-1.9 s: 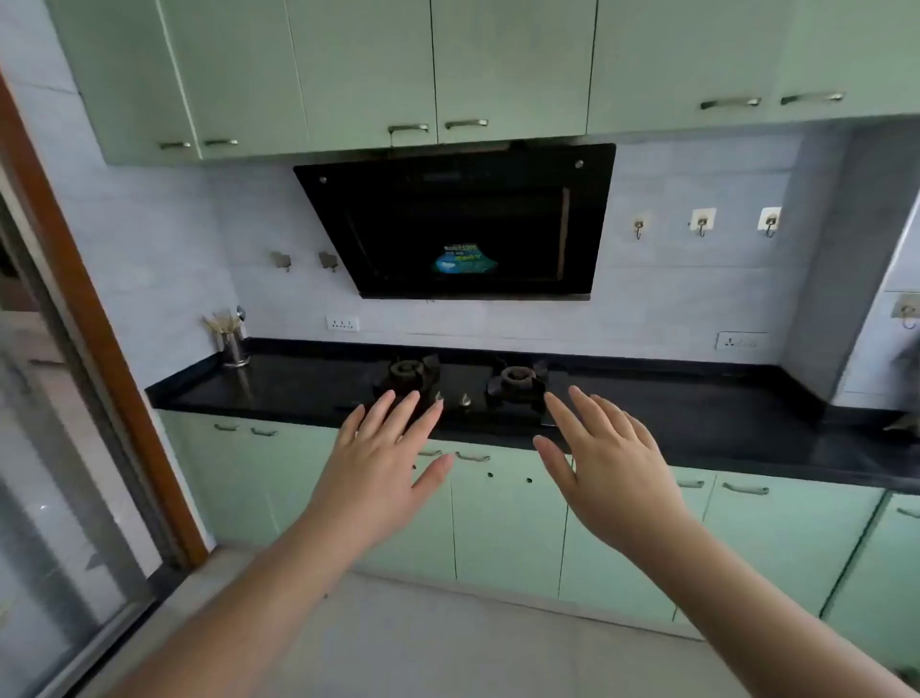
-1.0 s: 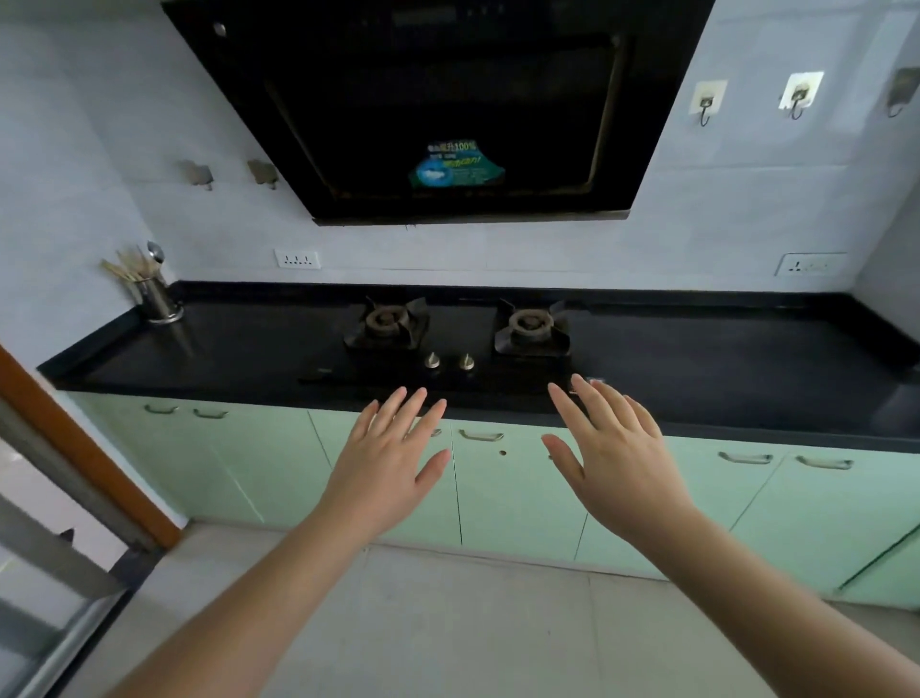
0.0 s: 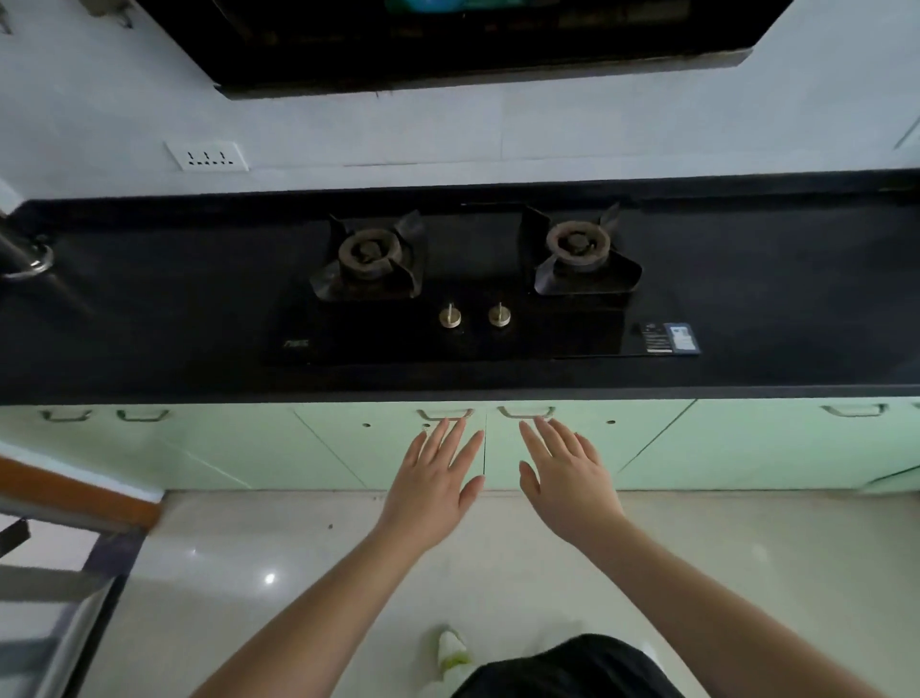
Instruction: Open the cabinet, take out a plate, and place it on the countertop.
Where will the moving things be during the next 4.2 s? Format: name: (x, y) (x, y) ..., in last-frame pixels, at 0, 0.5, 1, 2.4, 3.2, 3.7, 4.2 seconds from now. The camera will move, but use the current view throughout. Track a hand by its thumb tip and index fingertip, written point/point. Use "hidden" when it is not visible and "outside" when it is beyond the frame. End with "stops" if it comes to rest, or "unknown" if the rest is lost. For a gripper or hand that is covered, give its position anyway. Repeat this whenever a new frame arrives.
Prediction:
light green cabinet door: (377, 449) (377, 449) (375, 456) (346, 481) (324, 513) (301, 509) (307, 487)
light green cabinet door: (604, 443) (604, 443) (575, 438) (643, 505) (690, 477) stops
left hand: (479, 476)/(473, 435) (477, 437)/(466, 408) (475, 434)/(458, 415) (381, 585)/(389, 566) (292, 639)/(288, 611) (242, 636)/(246, 599) (335, 552)/(335, 509)
right hand: (522, 460)/(525, 419) (508, 432)/(511, 408) (502, 424)/(510, 409) (638, 610)/(644, 586) (461, 581)/(471, 535) (378, 588)/(390, 538) (412, 541)/(425, 494)

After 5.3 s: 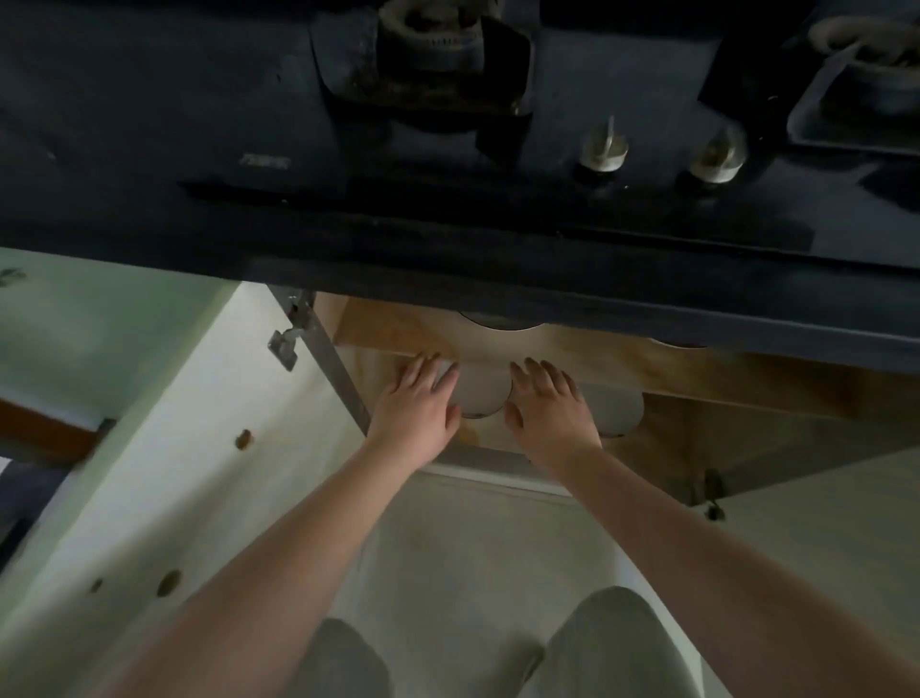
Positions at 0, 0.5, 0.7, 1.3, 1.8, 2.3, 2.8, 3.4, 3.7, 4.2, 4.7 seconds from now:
white "Life" plate with cartoon cats: (503, 319) (503, 319) (503, 319) (503, 306) (505, 321) (467, 356) (474, 388) (430, 523) outside hidden hidden
left hand: (460, 400)/(454, 359) (469, 381)/(464, 352) (474, 380)/(463, 352) (481, 373)/(465, 348) (422, 331)/(425, 321) (410, 350)/(402, 333) (415, 396)/(423, 378) (331, 548)/(361, 502) (135, 664)/(250, 601) unknown
right hand: (509, 399)/(515, 360) (503, 388)/(511, 362) (503, 389)/(511, 360) (543, 313)/(543, 315) (541, 330)/(548, 314) (516, 366)/(529, 337) (527, 432)/(535, 372) (540, 636)/(557, 495) outside/(582, 628) unknown

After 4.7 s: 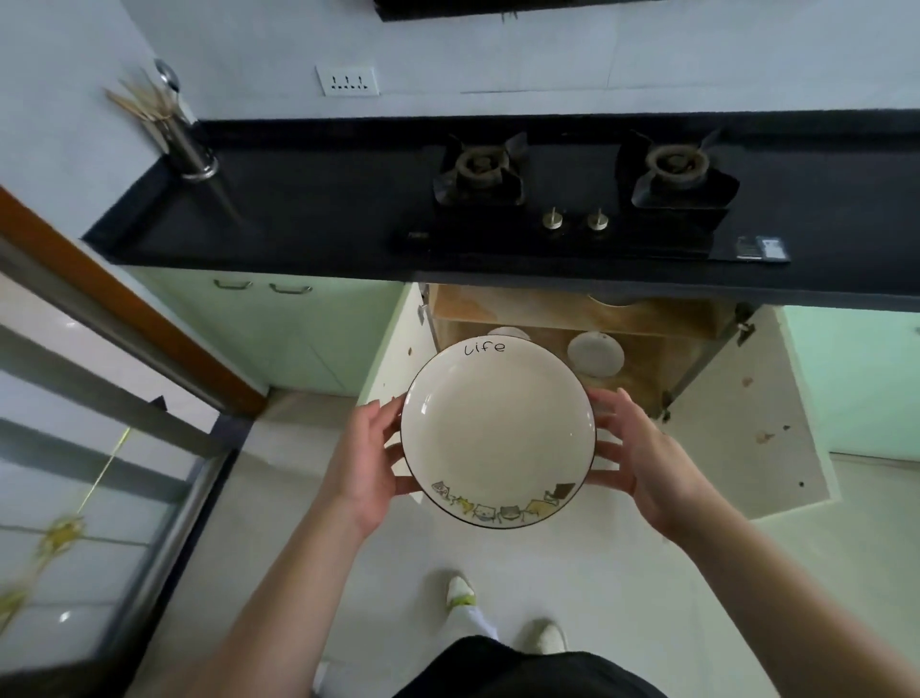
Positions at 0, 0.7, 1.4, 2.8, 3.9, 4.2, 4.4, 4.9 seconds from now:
white "Life" plate with cartoon cats: (497, 430) (223, 469) (152, 374) (122, 200) (183, 192) (188, 192) (189, 190) (193, 187)
left hand: (379, 402)/(426, 391) (102, 465)/(160, 450) (58, 388)/(71, 378) (84, 205)/(101, 204) (145, 188)/(166, 190) (153, 187)/(173, 191) (156, 184)/(175, 188) (156, 193)/(171, 202)
right hand: (611, 389)/(575, 398) (315, 396)/(297, 410) (231, 313)/(227, 324) (182, 179)/(170, 182) (231, 189)/(235, 198) (237, 188)/(243, 200) (239, 185)/(243, 198) (239, 191)/(250, 202)

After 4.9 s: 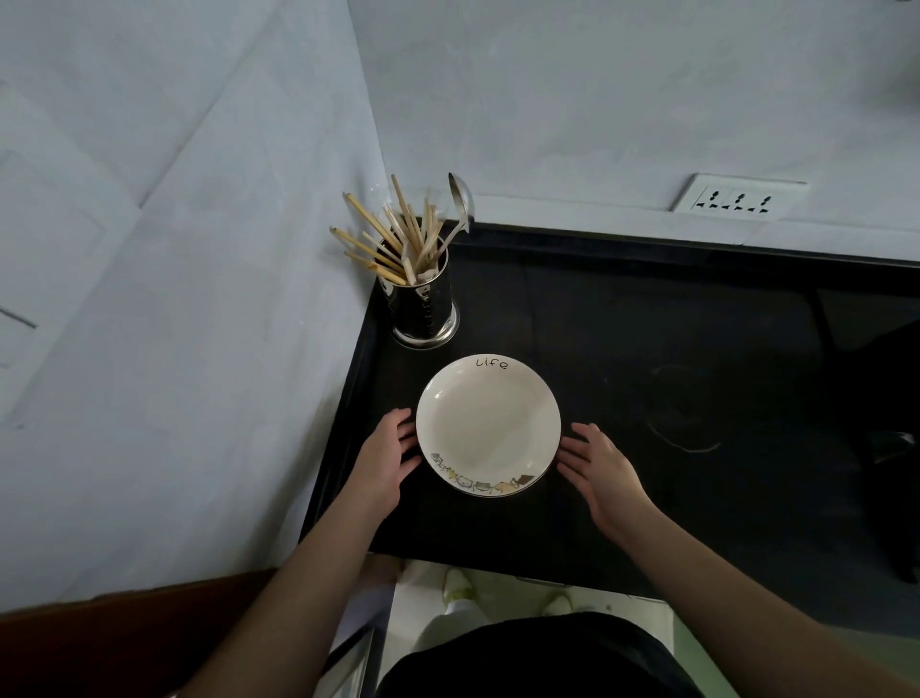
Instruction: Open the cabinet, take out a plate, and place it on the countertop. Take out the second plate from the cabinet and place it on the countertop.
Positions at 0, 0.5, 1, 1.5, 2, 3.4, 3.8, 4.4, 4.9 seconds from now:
left hand: (403, 414)/(412, 412) (401, 407)/(406, 403) (435, 425)/(434, 408) (498, 512)/(467, 453) (521, 546)/(515, 457) unknown
right hand: (580, 428)/(573, 427) (579, 419)/(564, 420) (589, 439)/(579, 437) (605, 503)/(604, 444) (652, 612)/(670, 529) unknown

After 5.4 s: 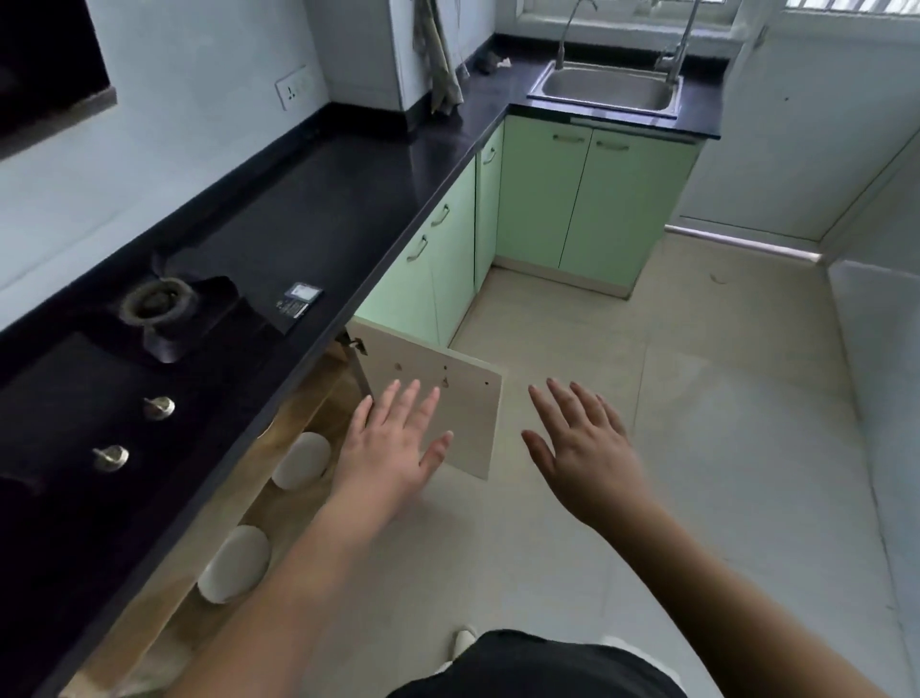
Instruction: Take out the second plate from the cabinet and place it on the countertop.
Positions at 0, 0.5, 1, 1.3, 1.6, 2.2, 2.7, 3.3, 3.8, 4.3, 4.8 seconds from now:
white "Life" plate with cartoon cats: (256, 428) (256, 428) (256, 428) (256, 428) (256, 428) (256, 428) (256, 428) (256, 428) (256, 428) (256, 428) (268, 447)
left hand: (446, 429)/(432, 377) (361, 395)/(331, 376) (331, 451)/(278, 454) (297, 497)/(241, 500) (294, 512)/(249, 508) (292, 495)/(261, 497) (289, 485)/(261, 485) (276, 484)/(253, 483) (273, 470)/(249, 467) (261, 450)/(240, 443) (261, 471)/(258, 472)
right hand: (527, 429)/(535, 379) (444, 351)/(437, 317) (388, 364)/(365, 342) (344, 415)/(316, 392) (321, 449)/(299, 426) (323, 441)/(302, 427) (299, 457)/(281, 444) (292, 450)/(279, 438) (290, 439)/(281, 425) (288, 425)/(281, 414) (291, 401)/(286, 402)

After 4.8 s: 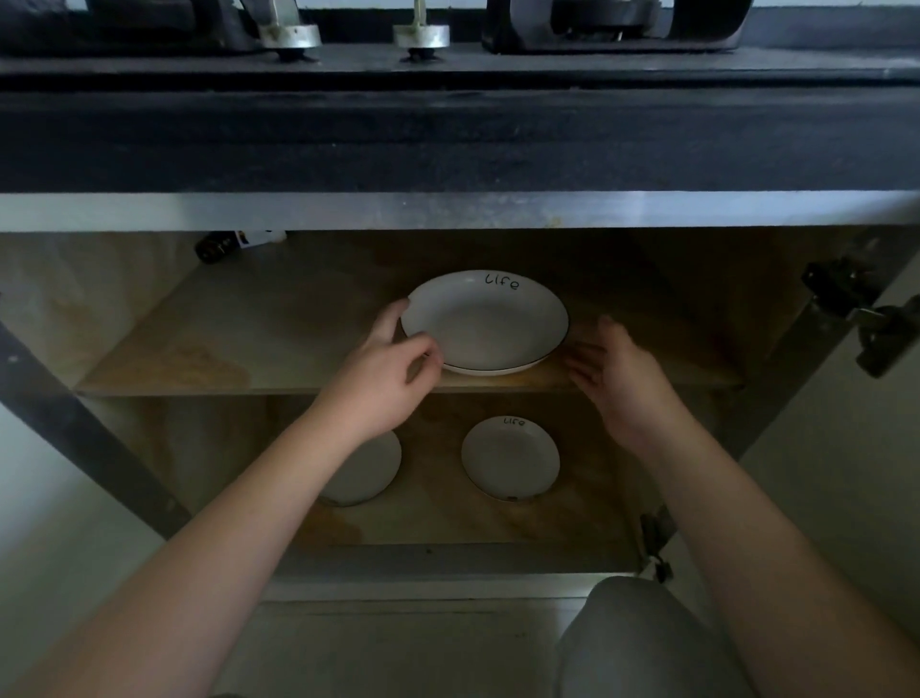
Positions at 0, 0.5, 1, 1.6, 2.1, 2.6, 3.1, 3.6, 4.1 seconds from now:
white "Life" plate with cartoon cats: (484, 321) (484, 322) (473, 357) (408, 393) (188, 525) hidden hidden hidden hidden
left hand: (440, 356)/(441, 362) (373, 273)/(393, 291) (357, 294)/(390, 334) (216, 338)/(301, 361) outside unknown
right hand: (595, 321)/(582, 327) (602, 310)/(568, 324) (600, 322)/(554, 348) (553, 336)/(501, 368) (590, 348)/(493, 444) unknown

